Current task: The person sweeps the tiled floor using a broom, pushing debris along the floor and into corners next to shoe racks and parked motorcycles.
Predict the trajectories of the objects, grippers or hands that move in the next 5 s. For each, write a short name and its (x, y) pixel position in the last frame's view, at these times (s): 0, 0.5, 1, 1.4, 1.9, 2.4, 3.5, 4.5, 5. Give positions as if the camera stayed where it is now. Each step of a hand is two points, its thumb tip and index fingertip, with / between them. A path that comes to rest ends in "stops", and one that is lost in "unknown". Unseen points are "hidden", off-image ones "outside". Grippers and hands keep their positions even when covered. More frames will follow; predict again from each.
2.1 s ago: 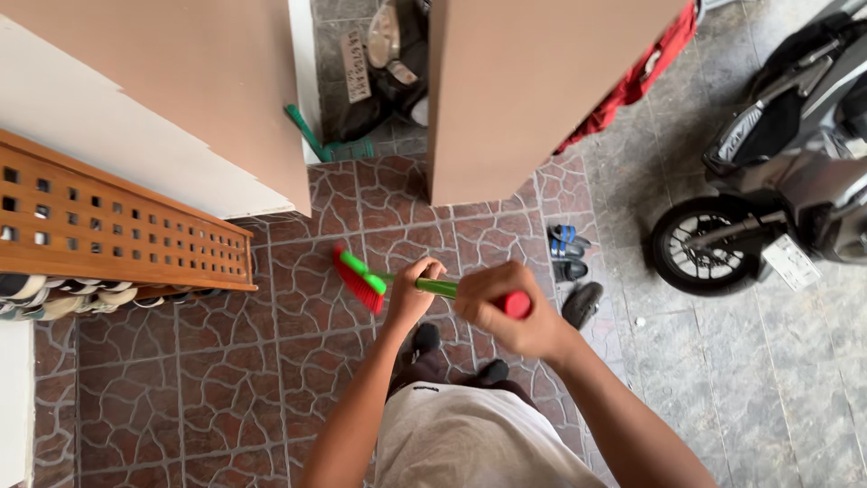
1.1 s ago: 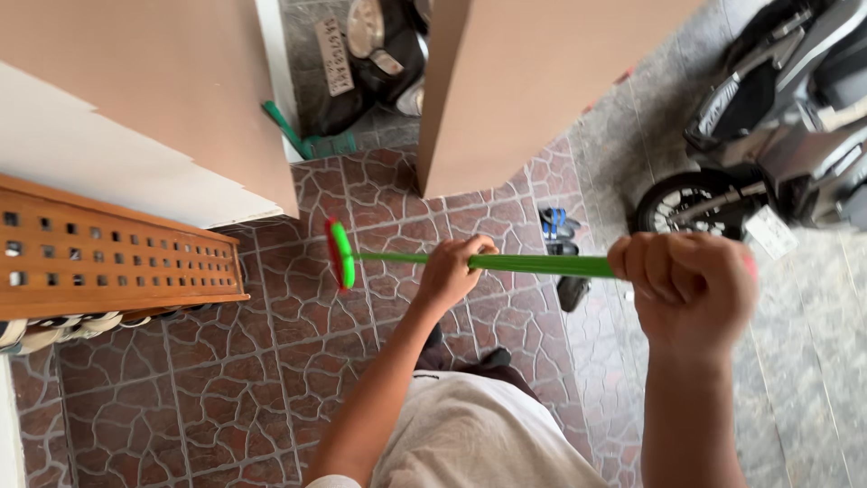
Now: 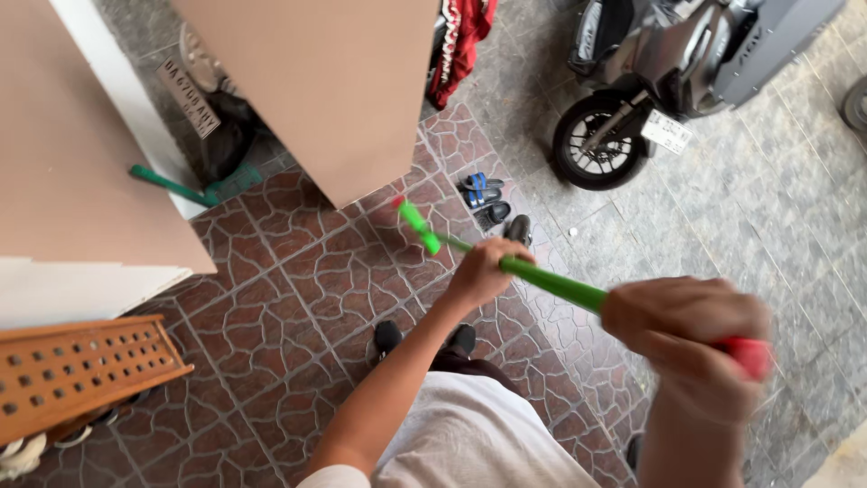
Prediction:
green broom with red bristles: (515, 266) (311, 330) (225, 291) (221, 289) (210, 321) (188, 302) (481, 242) (448, 349) (561, 321)
left hand: (525, 259)/(528, 264) (347, 292)/(349, 306) (270, 262)/(262, 264) (282, 258)/(277, 258) (273, 287)/(266, 296) (240, 271)/(235, 274) (500, 225)/(503, 227) (441, 329)/(436, 335) (557, 286)/(557, 290)
right hand: (671, 355)/(681, 376) (327, 461)/(374, 433) (227, 420)/(241, 406) (190, 383)/(219, 373) (159, 445)/(208, 427) (170, 426)/(191, 411) (521, 271)/(509, 274) (533, 296)/(543, 315) (624, 366)/(629, 391)

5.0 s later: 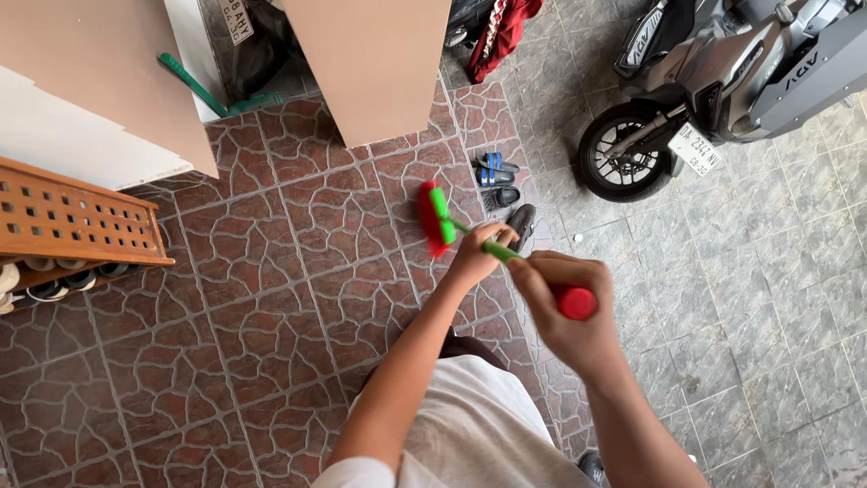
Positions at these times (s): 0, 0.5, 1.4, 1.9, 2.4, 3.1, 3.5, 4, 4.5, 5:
green broom with red bristles: (490, 248) (483, 330) (392, 403) (565, 377) (596, 376) (431, 262) (517, 207) (569, 237) (517, 260) (616, 288)
left hand: (510, 233)/(511, 240) (501, 303)/(506, 305) (405, 369)/(402, 367) (572, 338)/(569, 336) (587, 337)/(578, 341) (433, 245)/(433, 249) (531, 203)/(528, 207) (582, 249)/(542, 253) (519, 247)/(502, 264) (616, 270)/(576, 278)
right hand: (515, 267)/(515, 296) (510, 440)/(532, 475) (481, 405)/(481, 429) outside (807, 485)/outside (508, 276)/(498, 289) (532, 251)/(535, 272) (820, 252)/(797, 304) (646, 252)/(633, 284) (729, 349)/(718, 394)

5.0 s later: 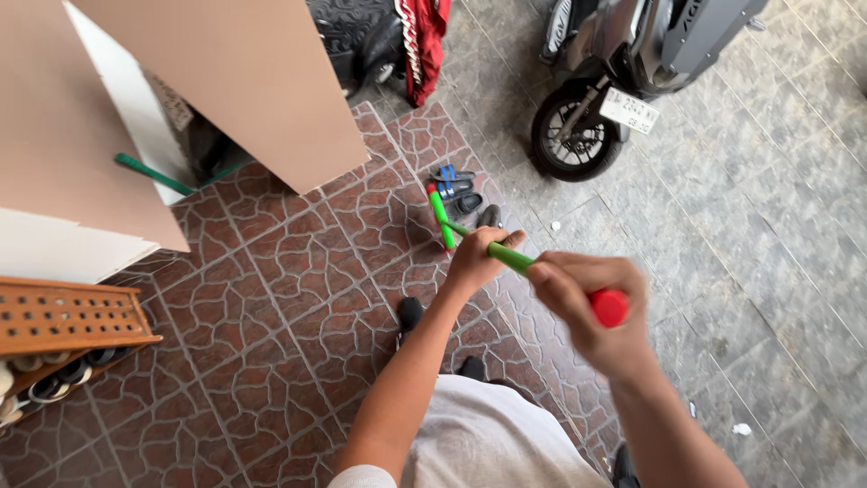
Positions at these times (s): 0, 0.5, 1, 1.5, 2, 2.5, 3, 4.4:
green broom with red bristles: (497, 251) (401, 349) (382, 419) (420, 440) outside outside (548, 460) outside
left hand: (523, 237)/(499, 256) (414, 323)/(408, 343) (404, 366)/(406, 370) (453, 396)/(457, 390) (414, 478)/(421, 487) (443, 438)/(440, 445) (549, 403)/(545, 403) (495, 477)/(488, 470)
right hand: (541, 271)/(554, 318) (468, 278)/(485, 316) (390, 426)/(425, 456) outside outside outside outside outside

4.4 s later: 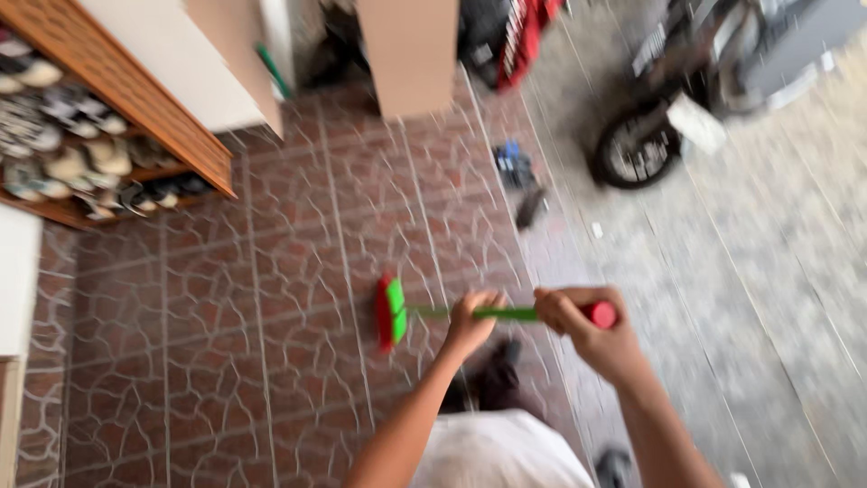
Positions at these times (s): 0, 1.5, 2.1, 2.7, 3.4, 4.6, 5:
green broom with red bristles: (481, 313) (457, 341) (561, 337) (440, 348) (596, 340) (511, 371) (417, 399)
left hand: (503, 300)/(497, 302) (469, 330)/(469, 331) (587, 332)/(587, 332) (452, 342)/(454, 342) (612, 337)/(615, 338) (535, 353)/(542, 347) (452, 380)/(454, 379)
right hand: (551, 294)/(551, 322) (544, 313)/(547, 342) (578, 364)/(591, 398) (530, 322)/(527, 347) (614, 383)/(627, 418) (521, 392)/(528, 428) (507, 352)/(532, 416)

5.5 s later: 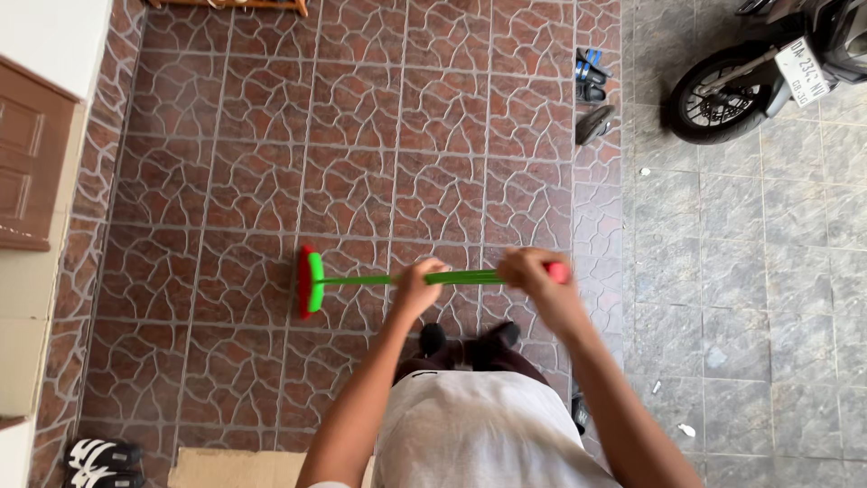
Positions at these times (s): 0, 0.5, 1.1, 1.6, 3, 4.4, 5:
green broom with red bristles: (433, 278) (555, 281) (509, 273) (325, 238) (227, 119) outside outside
left hand: (446, 268)/(445, 270) (586, 285)/(583, 288) (534, 277)/(539, 281) (354, 240)/(351, 232) (259, 130)/(262, 138) (155, 18)/(161, 26) outside
right hand: (513, 256)/(520, 285) (560, 302)/(562, 314) (646, 308)/(654, 358) (380, 215)/(387, 241) (244, 23)/(242, 40) outside outside

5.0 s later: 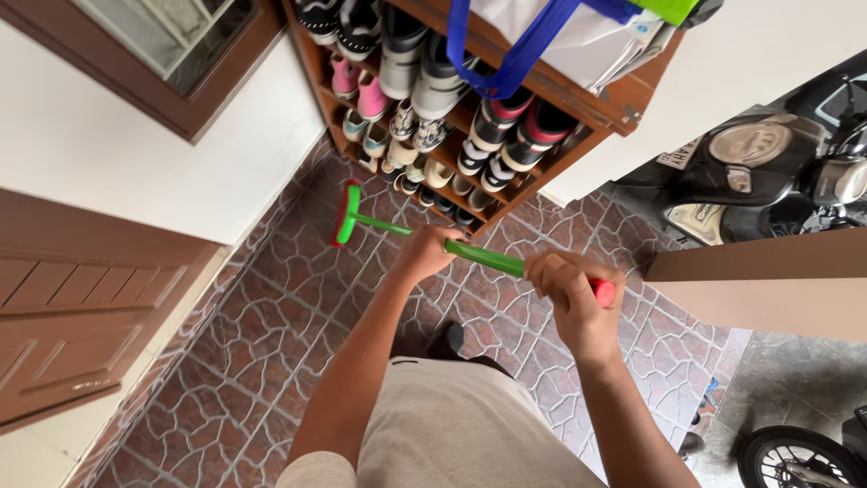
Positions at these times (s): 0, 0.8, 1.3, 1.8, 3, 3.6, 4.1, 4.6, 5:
green broom with red bristles: (454, 247) (420, 150) (394, 134) (422, 165) (425, 188) (529, 261) (455, 261) (477, 267) (539, 266)
left hand: (465, 245)/(465, 246) (449, 172)/(449, 184) (419, 156)/(416, 167) (449, 186)/(444, 196) (442, 202)/(437, 212) (545, 273)/(538, 279) (460, 254)/(453, 262) (484, 266)/(486, 272) (560, 275)/(558, 280)
right hand: (558, 270)/(558, 305) (465, 127)/(451, 149) (482, 122)/(474, 153) (487, 160)/(468, 174) (484, 205)/(467, 213) (593, 310)/(580, 313) (608, 251)/(578, 281) (579, 266)/(566, 302) (611, 283)/(579, 304)

